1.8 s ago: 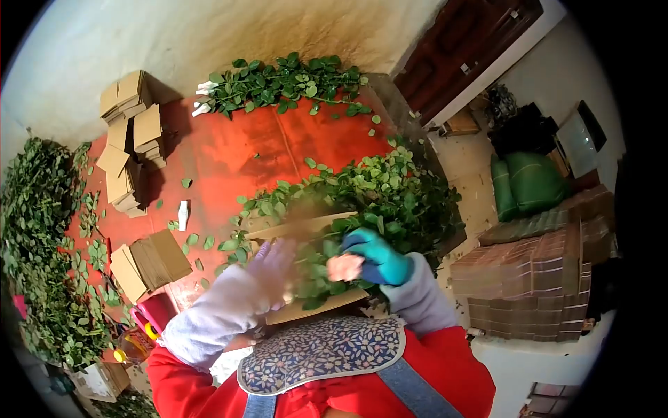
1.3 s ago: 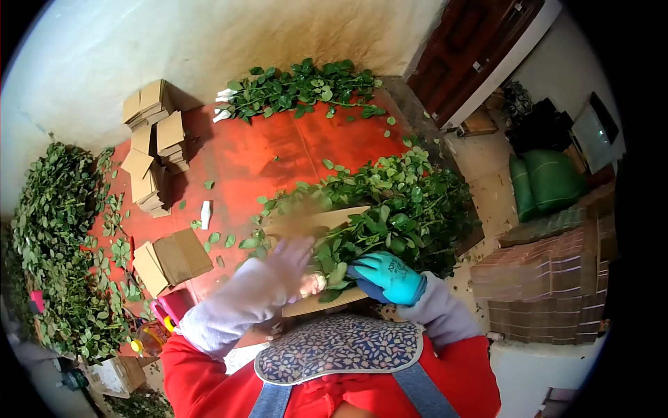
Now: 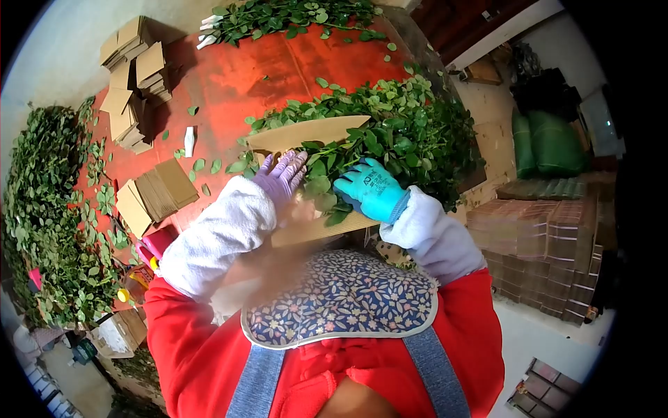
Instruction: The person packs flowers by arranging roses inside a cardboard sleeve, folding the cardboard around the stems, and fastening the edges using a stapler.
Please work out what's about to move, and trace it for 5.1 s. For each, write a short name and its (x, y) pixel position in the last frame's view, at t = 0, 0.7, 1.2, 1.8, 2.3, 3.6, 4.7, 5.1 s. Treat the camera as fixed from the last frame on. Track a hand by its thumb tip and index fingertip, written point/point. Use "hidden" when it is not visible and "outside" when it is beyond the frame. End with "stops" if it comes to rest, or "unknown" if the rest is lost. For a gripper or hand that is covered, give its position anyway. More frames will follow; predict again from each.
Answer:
peach-pink rose: (305, 210) (454, 161) (575, 203) hidden hidden hidden hidden hidden
pale pink open rose: (289, 162) (289, 162) (289, 162) (289, 162) (289, 162) (308, 168) (270, 119) (270, 119)
bunch of roses with white bud nets: (287, 17) (287, 17) (287, 17) (287, 17) (287, 17) (287, 17) (287, 17) outside
right hand: (351, 196)/(342, 187) (466, 146)/(464, 131) (593, 214)/(594, 202) (428, 170)/(419, 152) (320, 204)/(310, 193) (327, 173)/(318, 157) (305, 19)/(301, 7) (278, 16)/(272, 8)

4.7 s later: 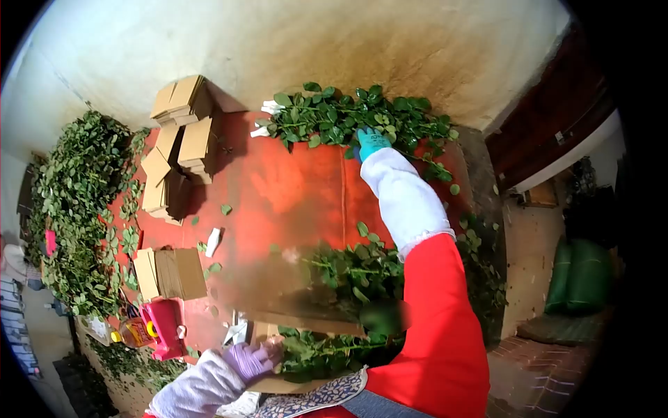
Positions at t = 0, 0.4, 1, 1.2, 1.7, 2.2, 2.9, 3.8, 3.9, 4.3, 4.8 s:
bunch of roses with white bud nets: (353, 118) (351, 117) (364, 195) (357, 203) (338, 217) stops
cream-pink rosebud on leafy stem: hidden hidden hidden hidden (316, 169) (318, 204) (317, 142) (293, 358) (293, 364) (319, 322) (328, 322)
white mesh bud net: hidden hidden hidden hidden (254, 157) (258, 194) (259, 117) (256, 346) (250, 352) hidden hidden
left hand: (271, 363)/(282, 352) (266, 362)/(283, 357) (272, 367)/(282, 353) (273, 367)/(283, 352) (276, 369)/(287, 351) (272, 370)/(283, 352) (280, 367)/(291, 350) (239, 360)/(255, 343) (234, 353)/(250, 345) (207, 352)/(207, 354) (218, 341)/(220, 336)
right hand: (356, 150)/(356, 132) (332, 133)/(330, 120) (335, 209)/(331, 202) (332, 207)/(334, 189) (354, 179)/(346, 168) (319, 210)/(316, 197) (353, 161)/(347, 153) (370, 367)/(346, 355) (371, 371)/(347, 361) (375, 341)/(359, 329) (377, 334)/(365, 323)

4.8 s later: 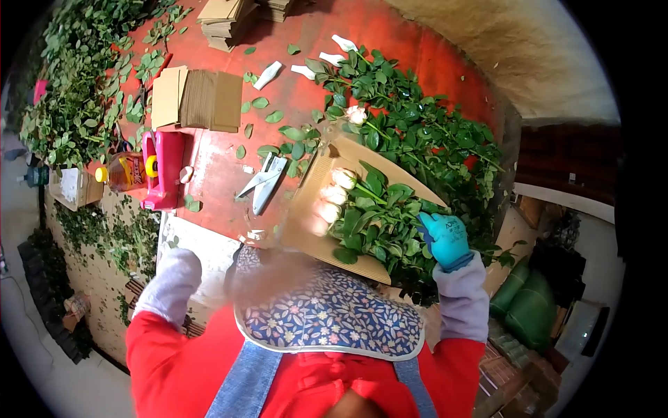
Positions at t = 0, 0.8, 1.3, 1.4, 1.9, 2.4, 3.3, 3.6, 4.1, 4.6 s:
pale pink open rose: (357, 115) (357, 115) (357, 115) (357, 115) (357, 115) (376, 115) (347, 166) stops
cream-pink rosebud on leafy stem: (381, 201) (376, 204) (379, 217) (379, 218) (344, 186) stops
left hand: (240, 192)/(242, 187) (326, 218)/(332, 205) (337, 212)/(358, 187) (342, 211)/(357, 189) (338, 216)/(352, 190) (337, 214)/(350, 186) (322, 221)/(344, 181) (327, 216)/(353, 187) (295, 183)/(310, 169) (284, 180)/(294, 167)
right hand: (428, 230)/(420, 215) (420, 233)/(417, 219) (414, 239)/(414, 234) (411, 241)/(407, 233) (415, 132)/(416, 125) (395, 125)/(391, 124) (373, 188)/(368, 165) (370, 190)/(368, 169) (367, 190)/(371, 171) (362, 190)/(365, 171)

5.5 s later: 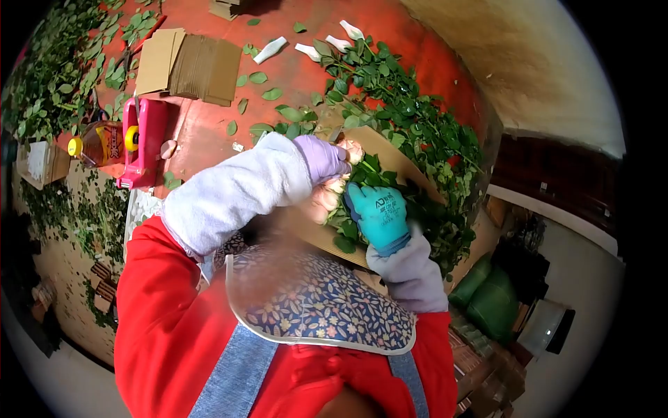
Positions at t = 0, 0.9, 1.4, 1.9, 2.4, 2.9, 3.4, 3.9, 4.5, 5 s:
small cardboard divider: (158, 61) (158, 61) (158, 61) (158, 61) (216, 65) (355, 187) (347, 178) (348, 180) (380, 178) (380, 169)
left hand: (327, 177)/(341, 170) (342, 192)/(348, 164) (338, 186)/(360, 182) (218, 82)/(195, 58) (206, 63)/(205, 55) (348, 193)/(336, 187) (359, 187)/(358, 178) (334, 188)/(335, 170) (368, 186)/(365, 173) (348, 212)/(360, 195)
right hand: (353, 199)/(355, 195) (364, 191)/(365, 182) (366, 192)/(368, 186) (392, 205)/(397, 181) (383, 205)/(392, 184) (366, 188)/(354, 196) (355, 175)/(349, 197) (343, 237)/(344, 223) (356, 208)/(363, 204) (360, 198)/(367, 197)

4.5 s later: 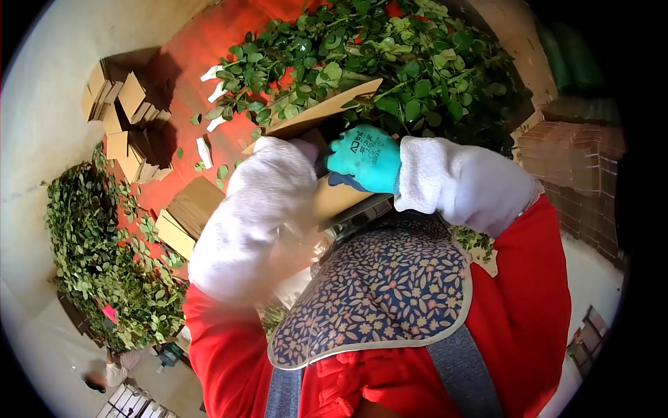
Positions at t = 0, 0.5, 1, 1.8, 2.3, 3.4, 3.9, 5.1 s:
small cardboard divider: (316, 146) (292, 155) (292, 155) hidden hidden hidden hidden hidden
corrugated cardboard sleeve: (339, 162) (326, 166) (326, 163) (306, 193) (313, 168) (312, 172) (319, 174) (332, 159)
left hand: (317, 165)/(304, 158) (331, 198)/(324, 175) (335, 200)/(296, 147) (333, 222)/(324, 220) (287, 182)/(286, 179) (299, 184)/(291, 176) (294, 183)/(296, 183) (294, 187)/(292, 186)
right hand: (339, 183)/(341, 172) (338, 168)/(341, 161) (285, 143)/(271, 113) (308, 165)/(309, 161) (320, 169)/(299, 163) (329, 172)/(301, 161) (365, 145)/(339, 133) (399, 152)/(399, 146)

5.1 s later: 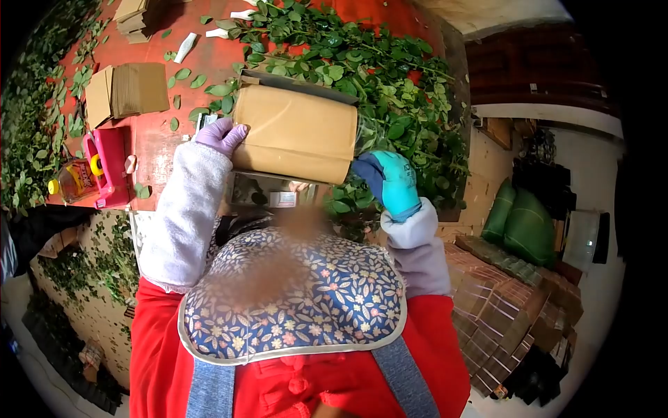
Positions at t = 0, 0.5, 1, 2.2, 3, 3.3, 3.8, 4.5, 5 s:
silver plier stapler: (206, 122) (206, 122) (206, 122) (206, 122) (190, 137) (211, 136) (220, 129) (234, 139) (216, 145)
left hand: (244, 131)/(241, 130) (248, 129)/(244, 133) (248, 128)/(245, 127) (244, 132)/(239, 134) (211, 175)/(224, 143) (209, 187)/(236, 150) (196, 151)/(218, 133) (205, 156)/(213, 139) (186, 156)/(198, 137)
right hand: (359, 166)/(363, 161) (319, 218)/(313, 211) (329, 184)/(322, 186) (281, 167)/(282, 126) (270, 172)/(276, 129) (275, 173)/(275, 132) (277, 174)/(275, 133) (280, 180)/(286, 140) (353, 155)/(356, 134)

